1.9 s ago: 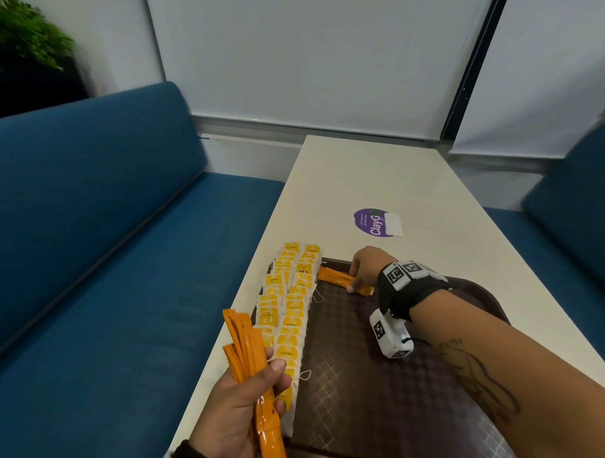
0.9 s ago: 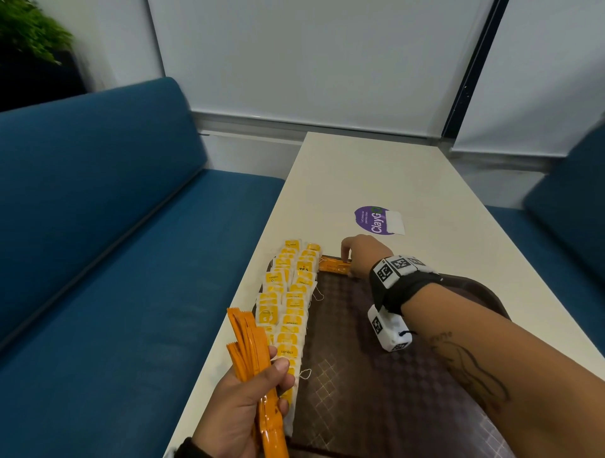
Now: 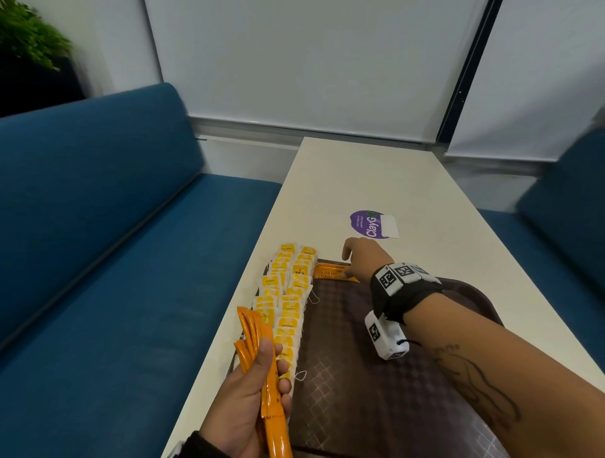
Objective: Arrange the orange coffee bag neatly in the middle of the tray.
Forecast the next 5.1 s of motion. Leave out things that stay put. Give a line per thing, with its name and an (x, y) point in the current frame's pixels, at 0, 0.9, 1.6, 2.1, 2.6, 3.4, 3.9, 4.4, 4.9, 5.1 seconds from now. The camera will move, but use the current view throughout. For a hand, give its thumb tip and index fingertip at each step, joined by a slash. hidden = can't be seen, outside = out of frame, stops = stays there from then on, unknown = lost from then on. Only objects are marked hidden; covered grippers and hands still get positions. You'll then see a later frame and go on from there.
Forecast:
bunch of orange coffee sachets: (265, 372) (274, 373) (282, 353) (272, 332) (274, 325) (273, 335) (234, 346) (238, 347) (238, 343) (236, 334)
orange coffee sachet: (334, 273) (348, 290) (348, 290) (348, 290) (348, 290) hidden hidden hidden hidden hidden
orange coffee sachet: hidden (299, 355) (300, 343) (315, 329) (338, 343) (333, 255) (339, 277) (335, 276) (340, 282) (346, 289)
orange coffee sachet: hidden hidden hidden (328, 453) (326, 450) (330, 440) (299, 443) (300, 443) (307, 435) (314, 420)
left hand: (271, 343)/(293, 345) (288, 345)/(305, 336) (282, 326)/(306, 316) (266, 310)/(300, 325) (305, 327)/(300, 353) (299, 326)/(302, 340) (259, 332)/(265, 343) (262, 338)/(271, 347) (261, 328)/(273, 337) (256, 316)/(268, 326)
right hand: (343, 273)/(345, 257) (298, 373)/(305, 355) (293, 338)/(298, 336) (331, 325)/(334, 323) (345, 344)/(342, 302) (320, 281)/(320, 283) (359, 281)/(361, 277) (350, 279)/(357, 275) (358, 275)/(368, 268) (328, 315)/(344, 321)

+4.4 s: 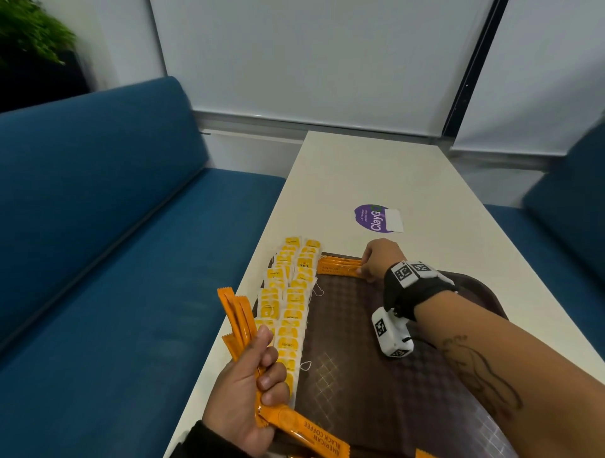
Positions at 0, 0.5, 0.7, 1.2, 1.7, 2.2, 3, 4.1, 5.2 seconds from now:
bunch of orange coffee sachets: (245, 336) (244, 333) (242, 323) (209, 334) (327, 351) (283, 322) (261, 363) (232, 340) (280, 385)
orange coffee sachet: (339, 269) (345, 274) (351, 280) (351, 280) (351, 280) (351, 280) hidden hidden hidden
orange coffee sachet: (305, 430) (312, 422) (320, 407) (324, 349) (367, 375) (309, 310) (344, 278) (341, 275) (357, 289)
orange coffee sachet: hidden hidden hidden hidden hidden hidden hidden (265, 341) (317, 368)
left hand: (268, 328)/(277, 337) (267, 318)/(279, 327) (262, 306)/(274, 316) (234, 303)/(243, 322) (378, 359)/(351, 368) (323, 322)/(334, 316) (270, 329)/(287, 336) (246, 355)/(240, 346) (336, 401)/(293, 394)
right hand: (354, 272)/(362, 268) (362, 268)/(372, 261) (333, 306)/(349, 312) (347, 366)/(350, 361) (378, 377)/(381, 379) (318, 373)/(323, 345) (368, 284)/(372, 284) (356, 277)/(365, 277) (336, 305)/(327, 323)

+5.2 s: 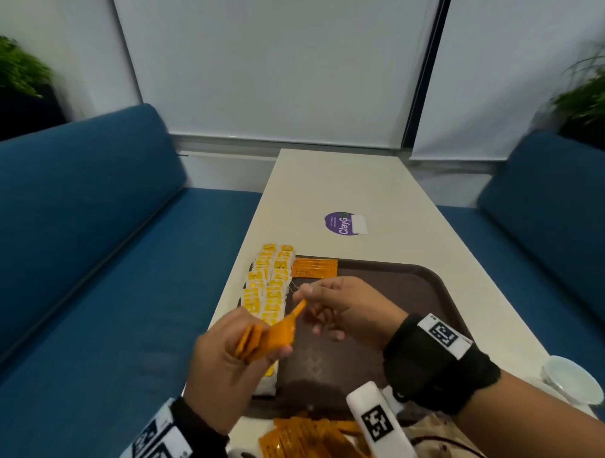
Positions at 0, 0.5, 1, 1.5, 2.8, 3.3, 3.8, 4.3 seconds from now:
bunch of orange coffee sachets: (257, 342) (253, 318) (253, 332) (250, 336) (275, 371) (264, 372) (254, 373) (265, 346)
orange coffee sachet: (284, 327) (303, 312) (321, 277) (311, 275) (315, 277) (315, 277) hidden hidden
orange coffee sachet: hidden hidden hidden hidden (295, 346) (307, 296) (315, 276) (323, 271)
left hand: (298, 348)/(268, 348) (287, 316)/(279, 318) (267, 313)/(273, 318) (267, 322)/(274, 331) (299, 329)/(320, 345) (263, 324)/(293, 338) (261, 334)/(285, 342) (286, 325)/(293, 320)
right hand: (299, 286)/(294, 303) (322, 310)/(320, 304) (334, 277)/(338, 274) (319, 278)/(330, 271) (315, 325)/(309, 313) (331, 289)/(333, 288) (333, 273)/(334, 275) (340, 265)/(345, 265)

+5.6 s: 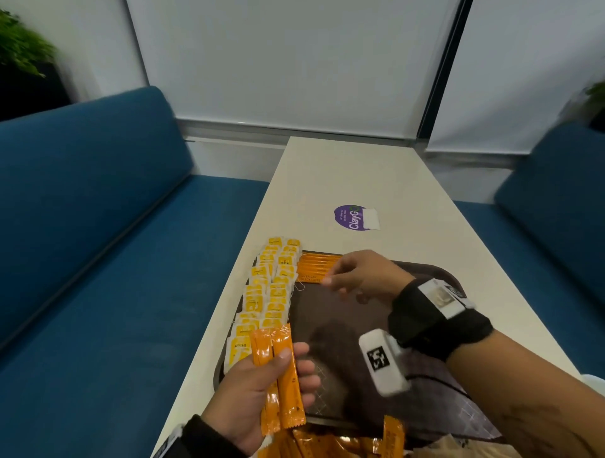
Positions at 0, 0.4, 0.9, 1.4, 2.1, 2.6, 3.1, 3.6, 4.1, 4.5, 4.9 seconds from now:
orange coffee sachet: (288, 376) (297, 360) (309, 332) (331, 310) (320, 278) (321, 283) (320, 282) (324, 284) (324, 284) (324, 284) hidden
orange coffee sachet: (267, 382) (278, 377) (267, 378) (283, 382) (265, 387) (265, 385) (291, 372) (295, 361) (292, 349) (328, 292) (321, 282)
left hand: (294, 348)/(310, 351) (288, 332)/(315, 329) (294, 341)/(297, 335) (305, 339)/(307, 341) (265, 347)/(279, 355) (268, 349)/(277, 353) (278, 352)/(282, 344) (293, 344)/(300, 334) (278, 332)/(312, 341) (274, 341)/(288, 338) (253, 354)/(264, 360)
right hand: (319, 284)/(327, 283) (295, 385)/(293, 356) (332, 330)/(322, 321) (311, 319)/(315, 316) (329, 271)/(327, 270) (326, 281)/(325, 278) (324, 274)/(329, 268) (317, 335)/(303, 326) (308, 337)/(314, 340) (351, 289)/(347, 288) (341, 279)/(339, 279)

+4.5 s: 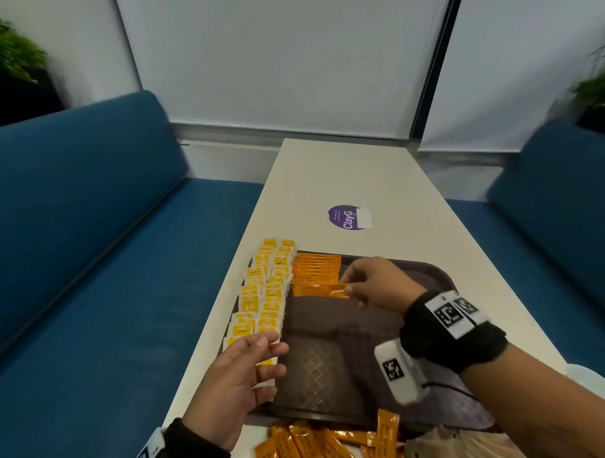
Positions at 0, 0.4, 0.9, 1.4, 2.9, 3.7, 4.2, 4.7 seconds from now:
bunch of orange coffee sachets: hidden hidden hidden outside outside outside outside (280, 438)
left hand: (268, 338)/(282, 335) (248, 352)/(259, 358) (251, 355)/(261, 364) (231, 393)/(232, 390) outside outside outside (296, 416)/(299, 406)
right hand: (344, 287)/(340, 286) (334, 277)/(333, 278) (332, 285)/(331, 274) (371, 304)/(375, 290) outside outside outside/(303, 453) outside

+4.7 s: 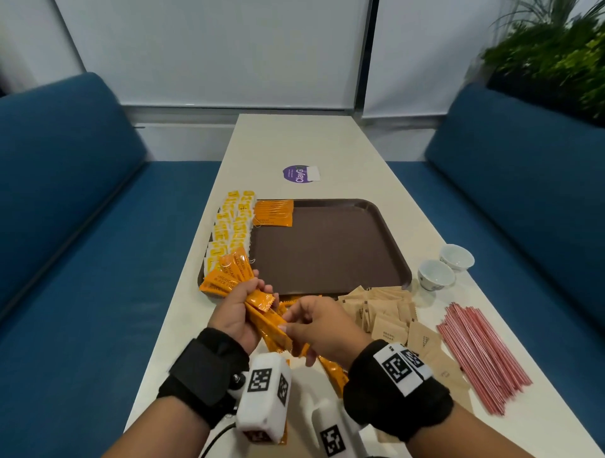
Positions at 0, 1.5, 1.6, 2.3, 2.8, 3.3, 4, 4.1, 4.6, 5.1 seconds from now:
bunch of orange coffee sachets: (251, 297) (228, 282) (226, 283) (239, 284) (235, 287) (237, 287) (234, 288) (235, 288) (237, 286) (245, 272)
orange coffee sachet: (282, 333) (271, 221) (271, 222) (274, 224) (268, 225) (267, 227) (264, 222) (263, 222) (262, 219) (266, 207)
left hand: (259, 280)/(261, 273) (240, 266)/(246, 262) (238, 268)/(246, 263) (249, 267)/(256, 263) (247, 271)/(254, 267) (248, 272)/(255, 268) (246, 273)/(253, 270) (248, 274)/(254, 270) (247, 268)/(256, 265) (252, 253)/(260, 249)
right hand: (278, 327)/(281, 324) (285, 220)/(286, 216) (286, 220)/(286, 216) (292, 223)/(294, 218) (276, 230)/(278, 223) (272, 231)/(278, 226) (272, 224)/(271, 216) (271, 224)/(270, 214) (262, 220)/(267, 211) (246, 249)/(249, 246)

